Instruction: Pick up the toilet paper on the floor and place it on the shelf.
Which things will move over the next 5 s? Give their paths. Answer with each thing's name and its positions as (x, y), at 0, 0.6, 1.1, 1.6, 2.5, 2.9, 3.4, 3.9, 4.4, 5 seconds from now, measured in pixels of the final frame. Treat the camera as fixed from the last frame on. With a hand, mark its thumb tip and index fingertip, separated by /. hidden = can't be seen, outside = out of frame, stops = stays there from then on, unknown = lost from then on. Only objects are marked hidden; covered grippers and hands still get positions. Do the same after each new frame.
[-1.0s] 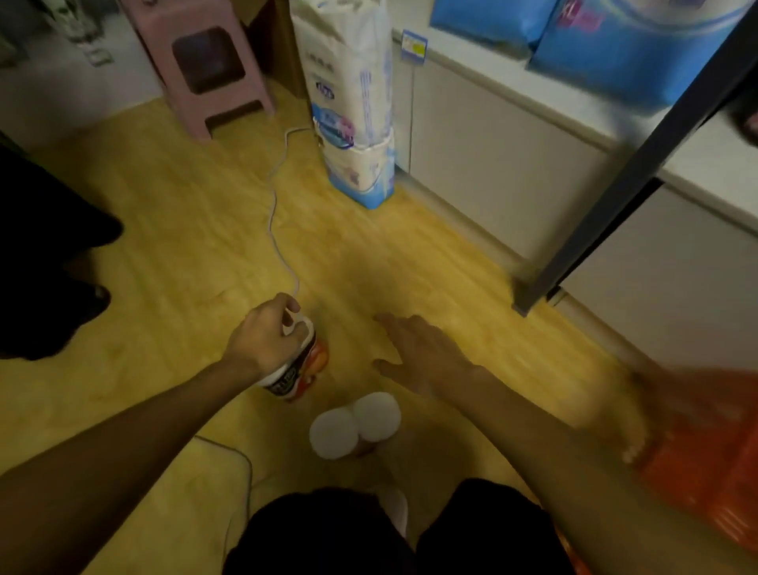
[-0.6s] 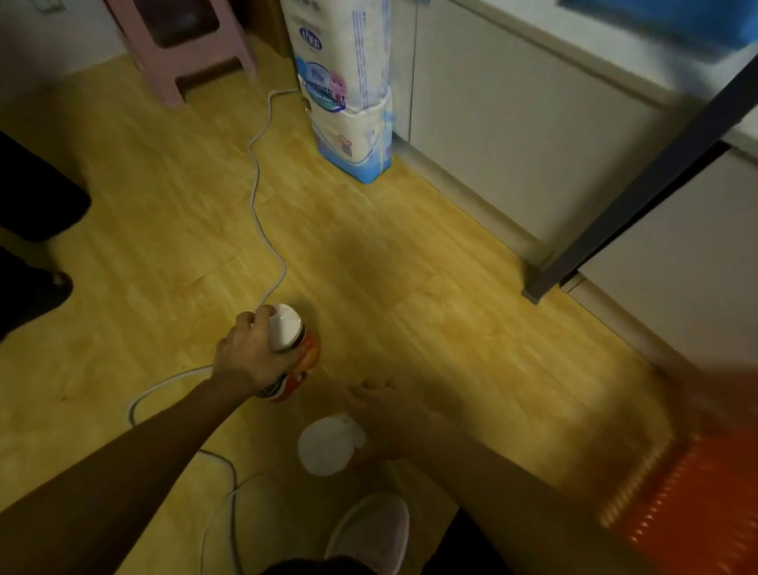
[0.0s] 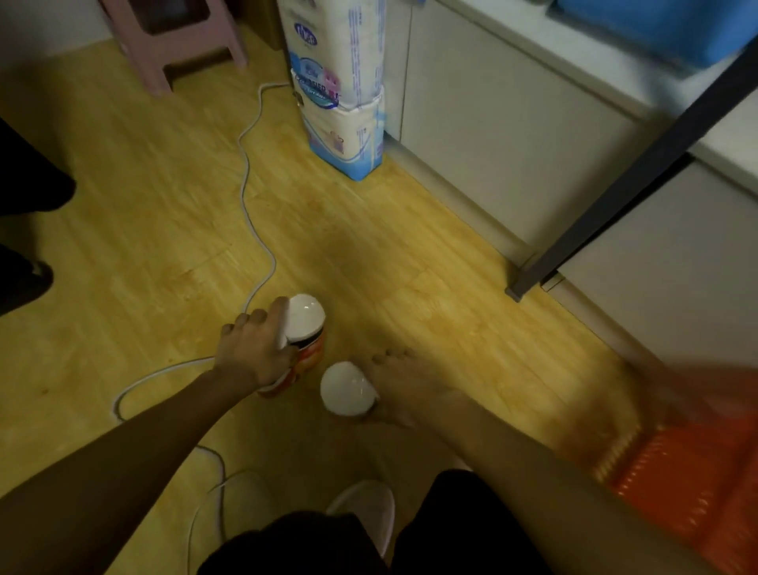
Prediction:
red and black toilet paper pack: (291, 346) outside hidden hidden hidden hidden hidden hidden hidden hidden
left hand: (296, 346)/(282, 299) outside unknown

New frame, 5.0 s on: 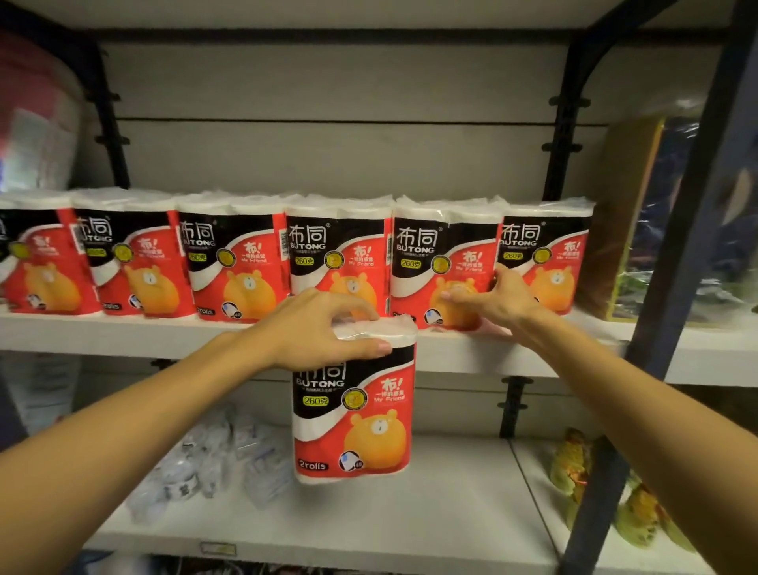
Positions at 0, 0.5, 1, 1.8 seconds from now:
red and black toilet paper pack: (353, 401) (386, 341) (423, 380) (580, 253)
left hand: (389, 343)/(383, 317) (370, 273)/(363, 266) (428, 303)/(430, 275) (418, 284)/(412, 256)
right hand: (440, 292)/(463, 271) (479, 240)/(485, 252) (389, 356)/(424, 269) (566, 231)/(634, 181)

